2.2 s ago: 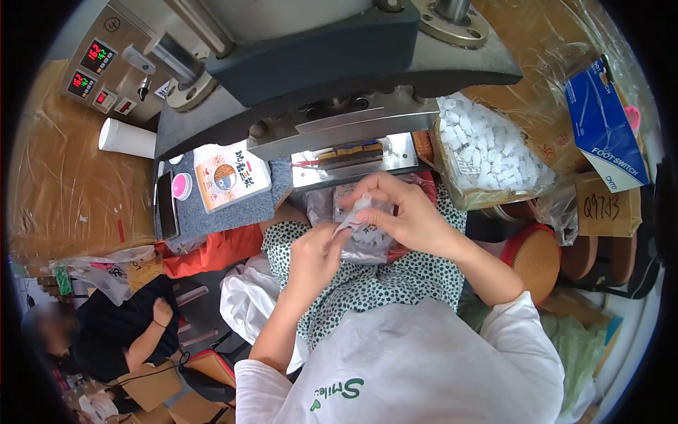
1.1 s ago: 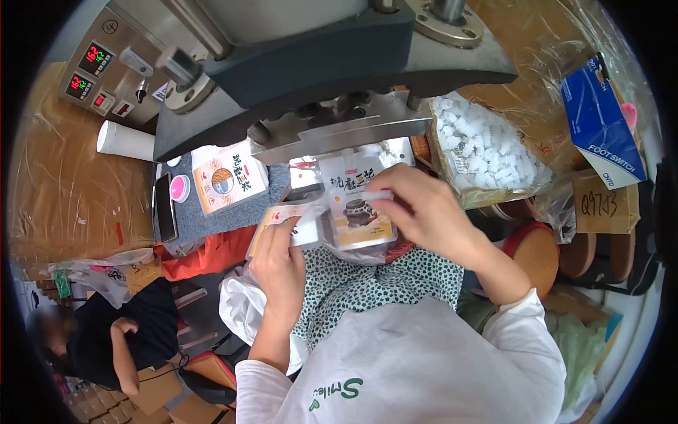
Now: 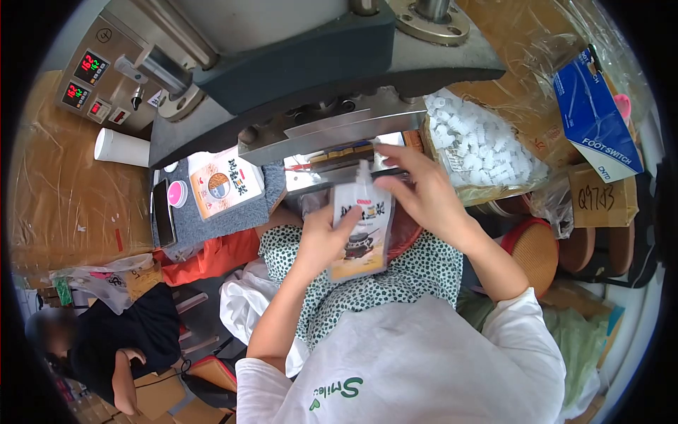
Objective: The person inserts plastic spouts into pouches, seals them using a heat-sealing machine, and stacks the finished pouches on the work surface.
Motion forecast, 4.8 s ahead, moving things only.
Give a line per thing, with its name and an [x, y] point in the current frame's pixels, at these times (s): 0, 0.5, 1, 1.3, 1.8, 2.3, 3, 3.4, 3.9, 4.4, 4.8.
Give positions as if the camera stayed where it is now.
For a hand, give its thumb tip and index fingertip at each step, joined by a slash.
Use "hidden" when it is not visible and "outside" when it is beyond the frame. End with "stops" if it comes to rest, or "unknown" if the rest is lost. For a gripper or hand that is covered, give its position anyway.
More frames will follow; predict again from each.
printed pouch: [359, 230] [348, 200] [348, 200] hidden hidden hidden hidden hidden hidden hidden hidden
printed pouch: [226, 182] [226, 182] [274, 229] [328, 230] [355, 207] [354, 202] hidden hidden hidden hidden hidden
printed pouch: hidden hidden [225, 182] [225, 182] [225, 182] [251, 205] [313, 221] [356, 215] stops
stack of printed pouches: hidden hidden hidden hidden hidden hidden hidden hidden [200, 131] [203, 138] [205, 174]
white plastic spout: hidden hidden [414, 167] [347, 216] hidden hidden hidden hidden hidden hidden hidden
white plastic spout: hidden hidden hidden hidden hidden [442, 150] [346, 205] [345, 156] hidden hidden hidden
left hand: [356, 211]/[357, 212] [281, 182]/[258, 170] [276, 246]/[277, 222] [309, 241]/[316, 224] [339, 177]/[346, 185] [262, 226]/[254, 203] [301, 240]/[305, 220] [343, 195]/[348, 200] [253, 196]/[251, 192] [239, 205]/[221, 198] [241, 205]/[218, 196]
right hand: [382, 180]/[382, 150] [444, 154]/[443, 139] [418, 176]/[413, 162] [363, 220]/[349, 204] [448, 145]/[448, 130] [444, 153]/[443, 142] [356, 213]/[344, 201] [382, 181]/[380, 153] [324, 258]/[319, 242] [173, 170]/[185, 137] [192, 193]/[184, 171]

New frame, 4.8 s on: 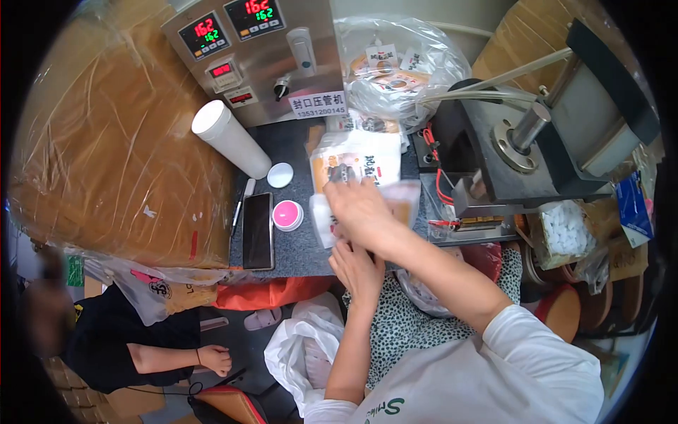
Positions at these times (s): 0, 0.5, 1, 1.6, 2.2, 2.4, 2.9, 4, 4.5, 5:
stack of printed pouches: [366, 207] [347, 202] [358, 197] [366, 210] stops
left hand: [377, 246]/[355, 232] [330, 254]/[318, 237] [328, 212]/[301, 189] [392, 204]/[372, 175] [393, 205]/[374, 176] [394, 205]/[372, 179] [391, 206]/[374, 177] [391, 205]/[371, 179] [387, 205]/[365, 182] [386, 209]/[382, 192]
right hand: [335, 221]/[336, 195] [362, 191]/[367, 177] [386, 253]/[378, 249] [468, 287]/[461, 284] [474, 304]/[464, 298] [484, 305]/[474, 300] [495, 308]/[485, 306] [467, 323]/[456, 323] [457, 322]/[447, 321] [561, 229]/[562, 220]

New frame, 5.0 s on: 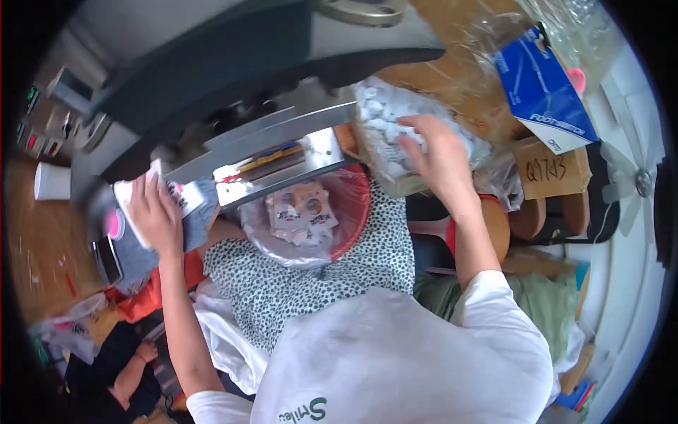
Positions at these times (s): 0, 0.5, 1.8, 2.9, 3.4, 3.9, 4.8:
printed pouch: [166, 199] [187, 227] [287, 210] hidden hidden hidden hidden
printed pouch: hidden [158, 199] [158, 199] [267, 234] [285, 213] [278, 213] hidden
printed pouch: hidden hidden hidden [171, 205] [171, 205] [211, 245] [280, 209]
left hand: [163, 190]/[154, 175] [202, 244]/[188, 215] [269, 186]/[278, 185] [258, 249]/[258, 240] [268, 199]/[272, 199] [214, 257]/[214, 237] [206, 190]/[186, 182]
right hand: [405, 139]/[405, 126] [398, 142]/[393, 124] [383, 136]/[382, 116] [287, 217]/[282, 204] [371, 131]/[365, 115] [316, 198]/[308, 175] [382, 145]/[372, 128]

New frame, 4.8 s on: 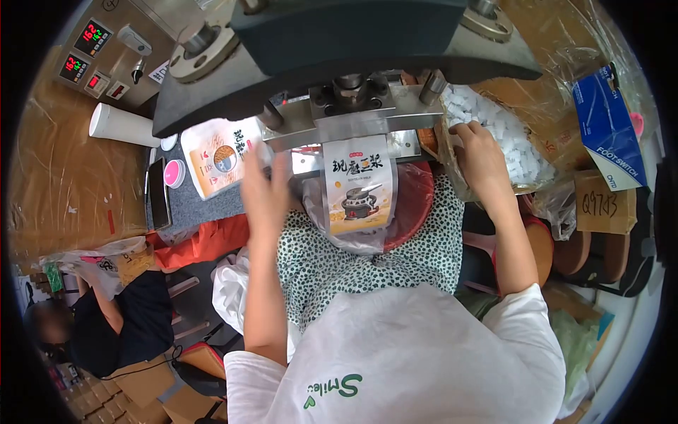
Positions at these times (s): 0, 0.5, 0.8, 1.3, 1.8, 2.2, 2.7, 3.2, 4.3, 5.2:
printed pouch: [227, 156] [281, 207] [335, 220] [362, 189] [357, 195] [357, 195] hidden hidden hidden hidden
printed pouch: hidden [229, 156] [229, 156] [229, 156] [227, 162] [257, 203] [355, 204] [362, 185] hidden hidden
printed pouch: hidden hidden hidden hidden hidden [226, 164] [226, 164] [226, 164] [365, 211] [358, 190]
printed pouch: hidden hidden hidden hidden hidden hidden hidden hidden [229, 163] [279, 210]
white plastic spout: hidden [374, 179] [359, 198] hidden hidden hidden hidden hidden hidden hidden
white plastic spout: hidden hidden hidden hidden [464, 140] [434, 161] [366, 172] hidden hidden hidden
left hand: [286, 155]/[264, 144] [279, 226]/[281, 204] [318, 229]/[324, 216] [351, 172]/[358, 174] [247, 145]/[217, 130] [262, 226]/[263, 203] [347, 220]/[348, 213] [288, 159]/[261, 143] [359, 190]/[362, 195] [278, 227]/[281, 203]
right hand: [460, 148]/[454, 130] [384, 187]/[376, 177] [359, 213]/[346, 188] [445, 168]/[442, 153] [465, 150]/[464, 134] [431, 171]/[427, 155] [369, 188]/[365, 165] [458, 146]/[454, 129] [395, 164]/[395, 140] [359, 187]/[356, 174]

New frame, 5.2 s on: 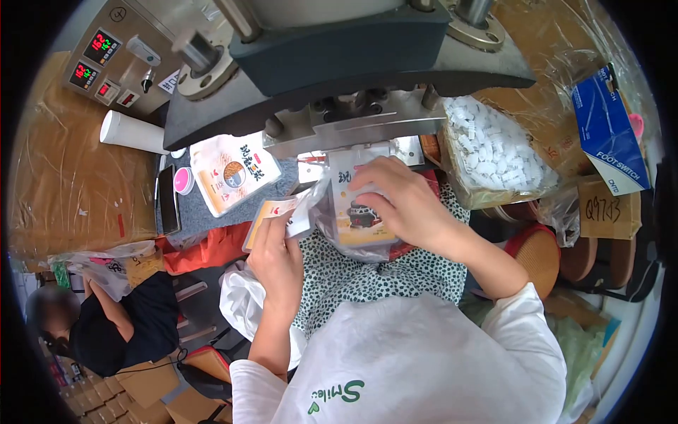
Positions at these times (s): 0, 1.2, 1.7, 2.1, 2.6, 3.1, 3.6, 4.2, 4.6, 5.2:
printed pouch: [284, 218] [367, 202] [365, 192] hidden hidden hidden hidden hidden hidden hidden
printed pouch: [237, 172] [237, 172] [264, 207] [307, 219] [365, 202] [364, 197] hidden hidden hidden hidden
printed pouch: hidden hidden [237, 172] [237, 172] [237, 172] [269, 193] [339, 225] [365, 199] [365, 199] hidden
printed pouch: hidden hidden hidden hidden hidden [236, 172] [236, 172] [236, 172] [264, 209] [363, 221]
white plastic spout: hidden hidden [477, 154] [369, 194] hidden hidden hidden hidden hidden hidden
white plastic spout: hidden hidden hidden hidden hidden [468, 145] [355, 206] hidden hidden hidden
white plastic spout: hidden hidden hidden hidden hidden hidden hidden hidden [455, 157] [364, 155]
left hand: [284, 235]/[287, 212] [350, 176]/[351, 176] [270, 219]/[268, 205] [301, 232]/[307, 212] [358, 175]/[363, 177] [285, 219]/[275, 188] [323, 242]/[328, 227] [303, 170]/[299, 172] [270, 227]/[272, 209] [360, 203]/[363, 207]
right hand: [360, 196]/[358, 184] [462, 156]/[461, 148] [468, 158]/[465, 136] [376, 200]/[365, 186] [432, 174]/[431, 150] [467, 152]/[467, 139] [365, 211]/[354, 198] [459, 145]/[455, 134] [457, 166]/[454, 151] [405, 175]/[404, 149]

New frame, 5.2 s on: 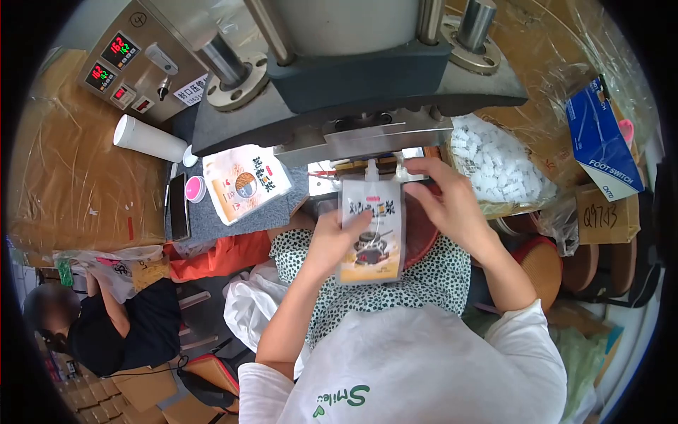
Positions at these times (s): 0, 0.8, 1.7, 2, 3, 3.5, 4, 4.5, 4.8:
printed pouch: [371, 231] [374, 205] hidden hidden hidden hidden hidden hidden hidden
printed pouch: [249, 182] [289, 220] [356, 227] [375, 211] [384, 259] stops
white plastic spout: hidden [427, 186] [378, 206] [378, 215] hidden hidden hidden hidden hidden
left hand: [368, 215]/[371, 219] [287, 238]/[290, 222] [348, 241]/[348, 234] [362, 192]/[371, 201] unknown
right hand: [411, 188]/[410, 164] [421, 194]/[424, 180] [370, 223]/[364, 200] [415, 200]/[414, 182] unknown

